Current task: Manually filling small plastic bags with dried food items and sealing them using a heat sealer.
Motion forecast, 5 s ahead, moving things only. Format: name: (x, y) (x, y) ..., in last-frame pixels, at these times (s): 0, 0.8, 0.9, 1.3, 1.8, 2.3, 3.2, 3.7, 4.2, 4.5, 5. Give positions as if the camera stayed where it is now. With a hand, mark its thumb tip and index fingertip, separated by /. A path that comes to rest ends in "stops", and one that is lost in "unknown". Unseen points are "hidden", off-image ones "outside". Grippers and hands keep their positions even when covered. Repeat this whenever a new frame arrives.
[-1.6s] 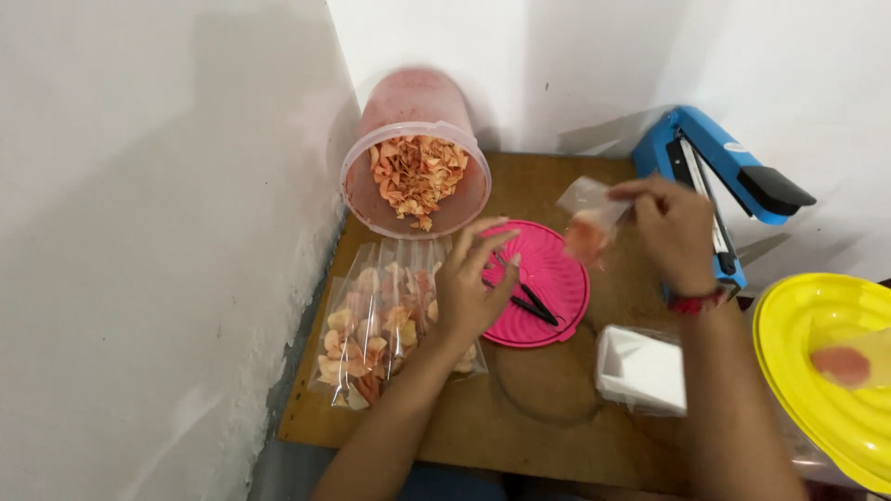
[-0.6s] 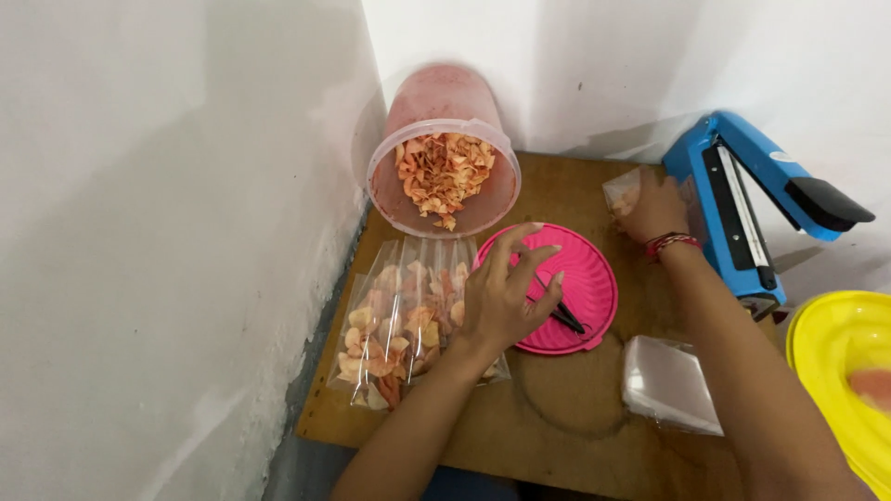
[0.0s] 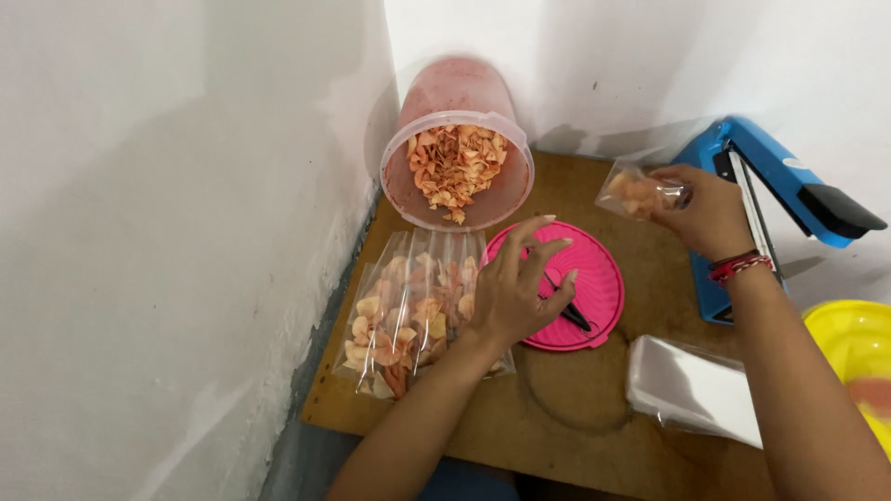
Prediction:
small clear bag of chips: (638, 192) (652, 181) (651, 183) (660, 183) stops
small clear bag of chips: hidden hidden hidden (480, 315) (489, 308) (616, 244) (619, 279) (622, 278) (614, 272) (614, 261) (610, 260)
left hand: (572, 267)/(563, 241) (575, 273)/(573, 247) (569, 269)/(563, 240) (429, 246)/(400, 230) (453, 296)/(432, 258) (624, 236)/(629, 210) (608, 238)/(619, 211) (583, 234)/(610, 226) (615, 251)/(612, 247) (611, 248)/(613, 256) (618, 257)/(608, 266)
right hand: (651, 210)/(654, 178) (613, 208)/(644, 185) (608, 202)/(636, 178) (505, 295)/(507, 284) (517, 287)/(511, 288) (666, 226)/(663, 224) (669, 240)/(672, 229) (681, 255)/(677, 239) (662, 250)/(669, 238) (656, 251)/(671, 228) (653, 253)/(667, 235)

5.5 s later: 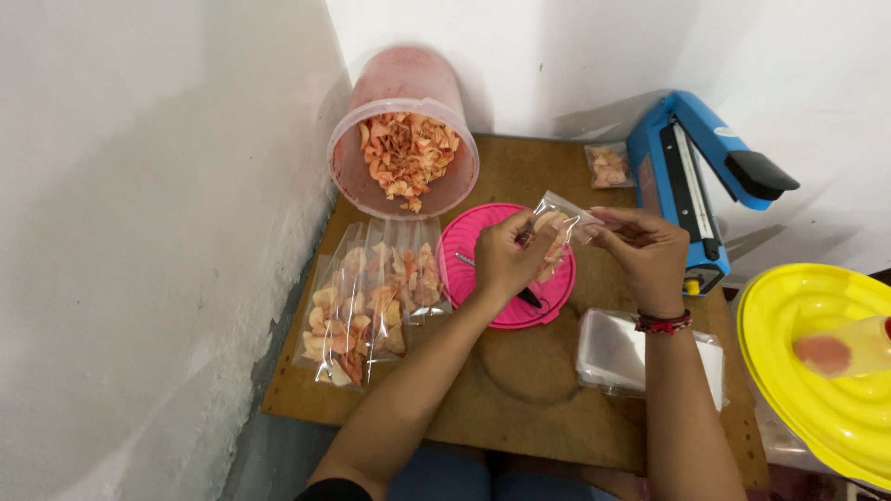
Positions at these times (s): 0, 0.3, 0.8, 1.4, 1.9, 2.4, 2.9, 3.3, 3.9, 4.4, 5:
small clear bag of chips: (555, 234) (611, 208) (647, 193) (645, 192) (638, 194) (639, 196) (640, 196) (640, 196) (652, 199) (583, 209) (513, 231)
left hand: (556, 228)/(545, 237) (617, 191)/(578, 211) (677, 178)/(655, 197) (678, 181)/(647, 189) (676, 179)/(647, 194) (674, 178)/(652, 196) (679, 179)/(645, 193) (679, 182)/(650, 195) (674, 175)/(635, 183) (584, 217)/(562, 211) (519, 233)/(505, 228)
right hand: (585, 228)/(601, 208) (798, 108)/(774, 119) (710, 130)/(716, 116) (691, 174)/(697, 154) (669, 185)/(693, 160) (676, 180)/(694, 158) (672, 180)/(695, 160) (683, 172)/(688, 158) (859, 161)/(834, 125) (622, 195)/(628, 172) (549, 231)/(552, 220)

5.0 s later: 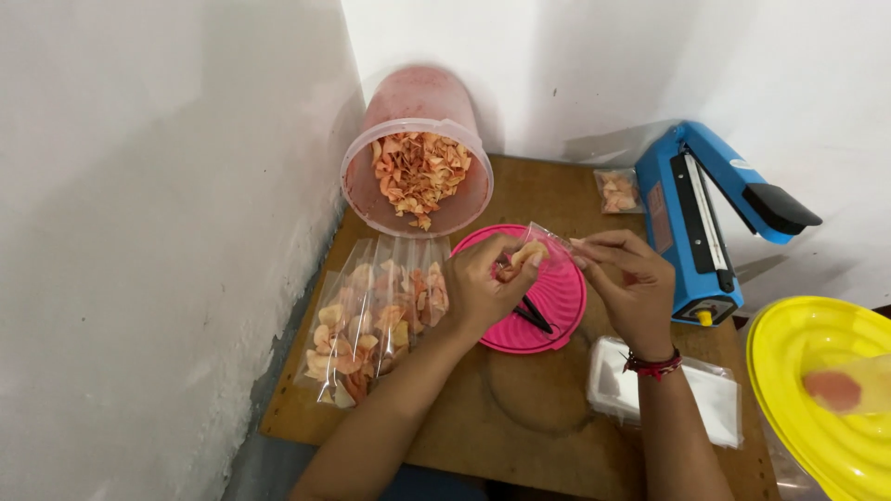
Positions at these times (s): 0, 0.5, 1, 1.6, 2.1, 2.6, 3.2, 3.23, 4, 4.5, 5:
small clear bag of chips: (533, 256) (546, 282) (542, 275) (631, 258) (660, 235) (652, 232) (648, 231) (649, 231) (646, 231) (656, 235) (607, 248)
left hand: (539, 258)/(524, 253) (557, 284)/(543, 273) (555, 282)/(540, 268) (658, 245)/(622, 256) (700, 227)/(672, 236) (692, 225)/(678, 229) (688, 224)/(673, 227) (687, 224)/(670, 227) (682, 225)/(668, 227) (703, 226)/(662, 233) (627, 262)/(609, 250)
right hand: (570, 258)/(574, 247) (564, 262)/(564, 250) (561, 262)/(568, 252) (795, 146)/(796, 138) (735, 200)/(725, 178) (722, 220)/(718, 181) (722, 221)/(719, 181) (722, 221)/(717, 182) (725, 217)/(712, 182) outside/(886, 159) (648, 232)/(647, 218)

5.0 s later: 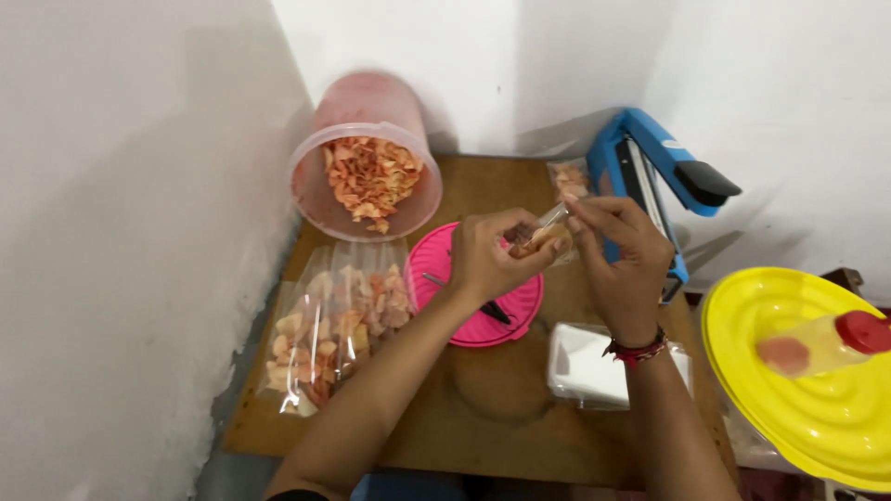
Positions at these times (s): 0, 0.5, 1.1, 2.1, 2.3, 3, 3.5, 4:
small clear bag of chips: (543, 235) (499, 250) (484, 277) (539, 200) (560, 208) stops
small clear bag of chips: (310, 355) (310, 355) (310, 355) (330, 348) (324, 344) (495, 250) (517, 266) (524, 287)
left hand: (557, 247)/(541, 236) (509, 260)/(496, 246) (478, 256)/(485, 230) (302, 359)/(270, 349) (302, 368)/(285, 358) (492, 252)/(466, 226) (503, 243)/(513, 233) (502, 251)/(514, 225)
right hand: (568, 216)/(565, 202) (513, 236)/(516, 224) (472, 317)/(475, 210) (503, 229)/(526, 185) (485, 265)/(494, 233) (508, 248)/(507, 234) (533, 242)/(528, 239) (545, 251)/(547, 235)

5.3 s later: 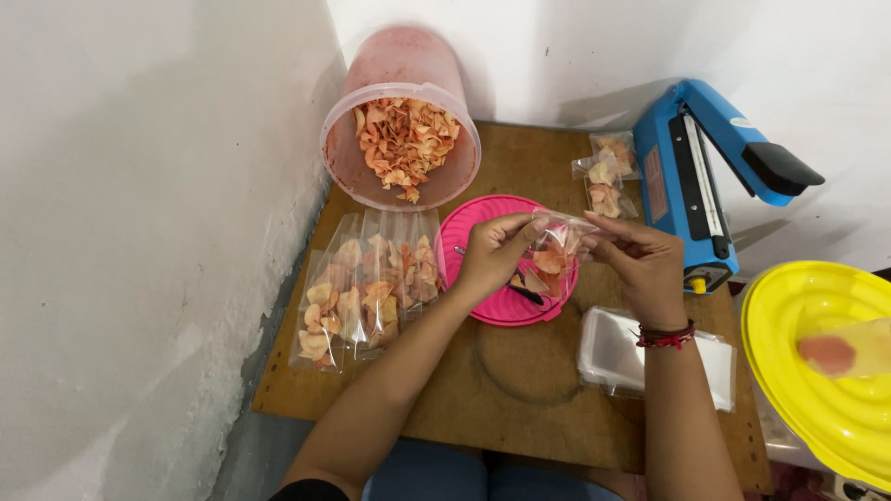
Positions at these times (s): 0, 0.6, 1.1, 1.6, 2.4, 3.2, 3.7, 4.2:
small clear bag of chips: (553, 256) (556, 255) (561, 245) (558, 237) (648, 193) stops
left hand: (543, 221)/(553, 212) (544, 224)/(553, 216) (557, 249)/(559, 223) (557, 242)/(554, 240) (683, 182)/(651, 185) (684, 178)/(671, 188) (692, 179)/(662, 188) (692, 174)/(657, 183)
right hand: (584, 242)/(593, 215) (588, 242)/(595, 215) (586, 237)/(598, 209) (585, 234)/(598, 208) (734, 108)/(738, 104) (707, 153)/(720, 127) (681, 165)/(710, 137) (691, 156)/(711, 136)

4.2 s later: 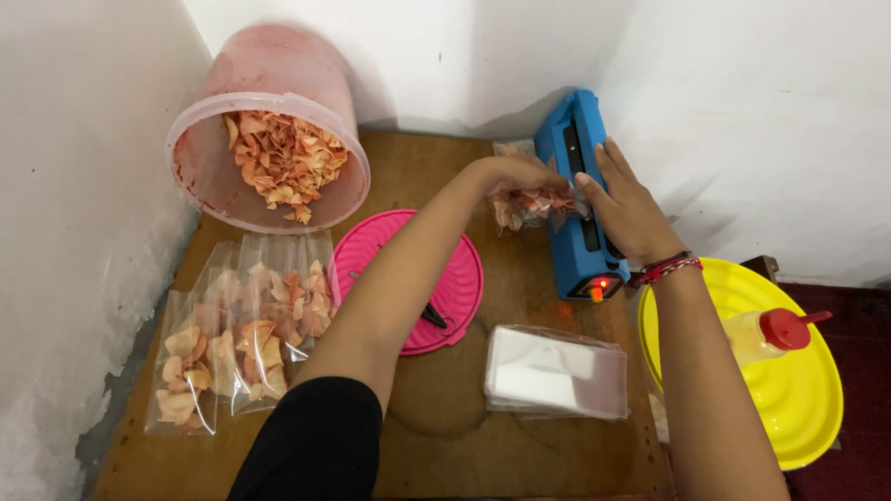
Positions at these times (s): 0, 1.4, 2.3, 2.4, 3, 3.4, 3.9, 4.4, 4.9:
small clear bag of chips: (543, 202) (549, 199) (454, 248) (433, 247) (441, 257) (430, 256) (457, 291) (504, 204) (512, 194)
left hand: (580, 186)/(553, 193) (570, 190)/(554, 194) (460, 259)/(458, 252) (446, 263)/(445, 254) (432, 256)/(435, 250) (421, 254)/(424, 245) (448, 275)/(451, 287) (442, 305)/(425, 274) (449, 331)/(445, 298)
right hand: (574, 171)/(595, 148) (639, 106)/(624, 101) (485, 238)/(468, 217) (467, 247)/(450, 225) (465, 268)/(461, 233) (460, 265)/(472, 238) (437, 320)/(461, 210) (461, 166)/(515, 138) (498, 176)/(535, 142)

